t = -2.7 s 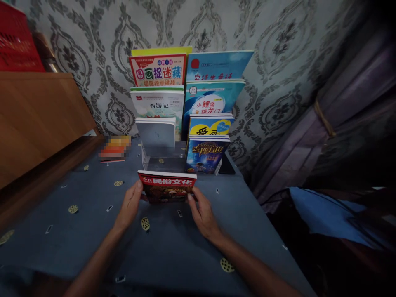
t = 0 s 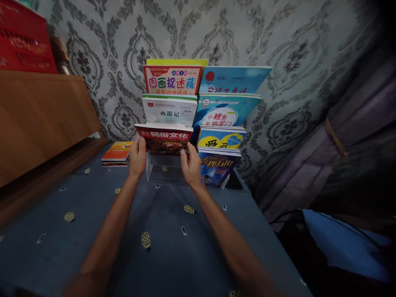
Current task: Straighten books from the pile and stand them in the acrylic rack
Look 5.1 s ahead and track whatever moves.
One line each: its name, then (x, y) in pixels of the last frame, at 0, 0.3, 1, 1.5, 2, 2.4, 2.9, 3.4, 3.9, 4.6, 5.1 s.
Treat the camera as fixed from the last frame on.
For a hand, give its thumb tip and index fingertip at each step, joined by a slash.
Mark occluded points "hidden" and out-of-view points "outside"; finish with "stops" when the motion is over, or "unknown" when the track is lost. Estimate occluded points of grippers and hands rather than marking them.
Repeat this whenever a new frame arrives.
left hand: (142, 136)/(150, 142) (146, 137)/(151, 144) (147, 133)/(151, 139) (153, 140)/(149, 134) (154, 141)/(147, 121) (151, 136)/(153, 121) (151, 139)/(149, 121) (149, 143)/(143, 127) (149, 144)/(143, 124) (136, 170)/(137, 158) (125, 163)/(121, 155)
right hand: (183, 150)/(181, 138) (183, 150)/(180, 142) (183, 152)/(181, 141) (181, 154)/(179, 145) (181, 154)/(180, 145) (181, 154)/(179, 146) (179, 155)/(180, 143) (177, 155)/(180, 143) (175, 156)/(180, 143) (170, 201)/(168, 182) (168, 217)/(161, 207)

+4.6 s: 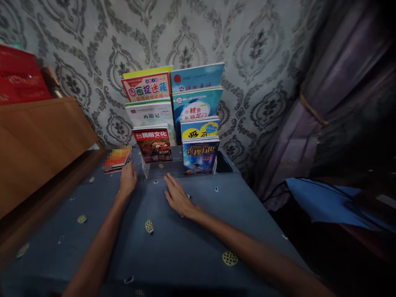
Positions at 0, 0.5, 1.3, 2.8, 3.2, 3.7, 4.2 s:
orange and yellow paperback book: (118, 158) (118, 157) (119, 164) (124, 200) (126, 204) (136, 210) (151, 224)
left hand: (134, 170)/(133, 160) (124, 167)/(120, 161) (129, 174)/(123, 173) (121, 207)/(112, 200) (117, 200)/(108, 195) (130, 206)/(125, 195) (146, 213)/(144, 199)
right hand: (166, 191)/(163, 176) (167, 206)/(161, 198) (166, 206)/(161, 199) (164, 207)/(160, 201) (163, 207)/(159, 201) (164, 202)/(158, 197) (166, 200)/(161, 194)

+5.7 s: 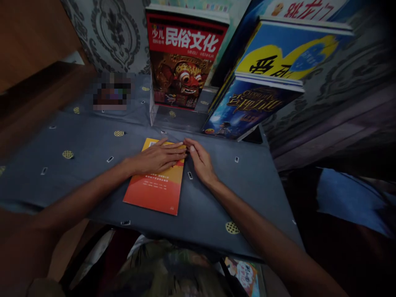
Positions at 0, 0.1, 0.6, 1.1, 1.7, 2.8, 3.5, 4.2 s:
orange and yellow paperback book: (158, 173) (157, 174) (157, 174) (158, 174) (171, 155) (170, 155) (173, 155) (175, 154)
left hand: (176, 163)/(188, 158) (175, 164)/(187, 161) (169, 193)/(184, 182) (162, 213)/(182, 195) (177, 188)/(193, 174) (149, 157)/(158, 151) (149, 188)/(167, 183) (181, 191)/(194, 186)
right hand: (190, 146)/(181, 139) (190, 146)/(181, 140) (185, 148)/(177, 143) (184, 149)/(177, 143) (187, 149)/(180, 143) (182, 157)/(175, 148) (190, 149)/(181, 145) (195, 146)/(186, 141)

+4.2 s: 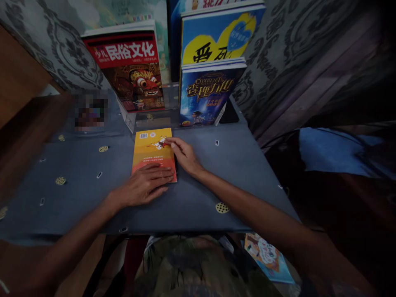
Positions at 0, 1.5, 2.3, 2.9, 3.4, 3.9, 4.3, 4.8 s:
orange and yellow paperback book: (154, 155) (153, 175) (151, 227) (136, 237) (143, 161) (160, 157) (164, 162) (165, 162)
left hand: (166, 187)/(178, 179) (166, 158)/(174, 149) (169, 201)/(181, 189) (133, 197)/(157, 202) (113, 163)/(125, 156) (138, 140)/(145, 145) (146, 147)/(148, 142) (145, 152)/(150, 142)
right hand: (170, 142)/(163, 141) (166, 181)/(160, 168) (175, 247)/(157, 243) (167, 253)/(156, 229) (167, 159)/(165, 162) (173, 147)/(179, 157) (179, 147)/(179, 154) (140, 153)/(139, 140)

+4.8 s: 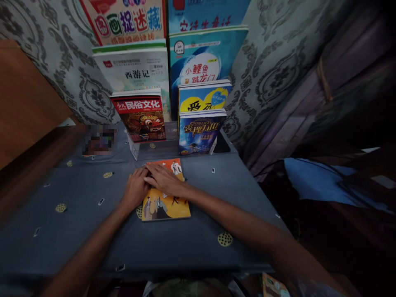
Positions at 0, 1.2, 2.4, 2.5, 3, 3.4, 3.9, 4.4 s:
orange and yellow paperback book: (165, 189) (165, 190) (166, 186) (166, 187) (166, 181) stops
left hand: (147, 179)/(152, 169) (172, 173)/(178, 166) (179, 222)/(189, 215) (178, 219)/(189, 215) (177, 210)/(187, 207) (176, 206)/(187, 204) (162, 212)/(179, 207) (142, 217)/(157, 208)
right hand: (143, 180)/(142, 167) (181, 168)/(174, 160) (180, 168)/(173, 160) (180, 168)/(173, 160) (181, 168)/(173, 160) (179, 172)/(173, 163) (179, 172)/(172, 163) (157, 201)/(149, 190)

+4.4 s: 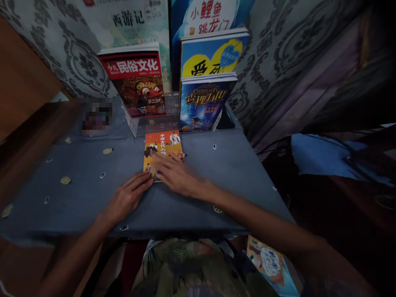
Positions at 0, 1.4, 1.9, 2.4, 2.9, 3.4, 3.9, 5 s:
orange and yellow paperback book: (163, 154) (145, 156) (146, 157) (148, 156) (149, 156) (147, 154) (148, 161) (156, 161)
left hand: (142, 188)/(157, 180) (146, 163)/(146, 156) (165, 167)/(165, 157) (164, 164)/(166, 157) (164, 164)/(165, 157) (151, 160)/(152, 154) (138, 167)/(135, 164) (158, 186)/(159, 176)
right hand: (157, 174)/(149, 164) (141, 189)/(134, 187) (177, 146)/(168, 147) (178, 146)/(168, 148) (179, 149)/(172, 155) (173, 164)/(170, 168) (177, 155)/(173, 156) (172, 162)/(164, 162)

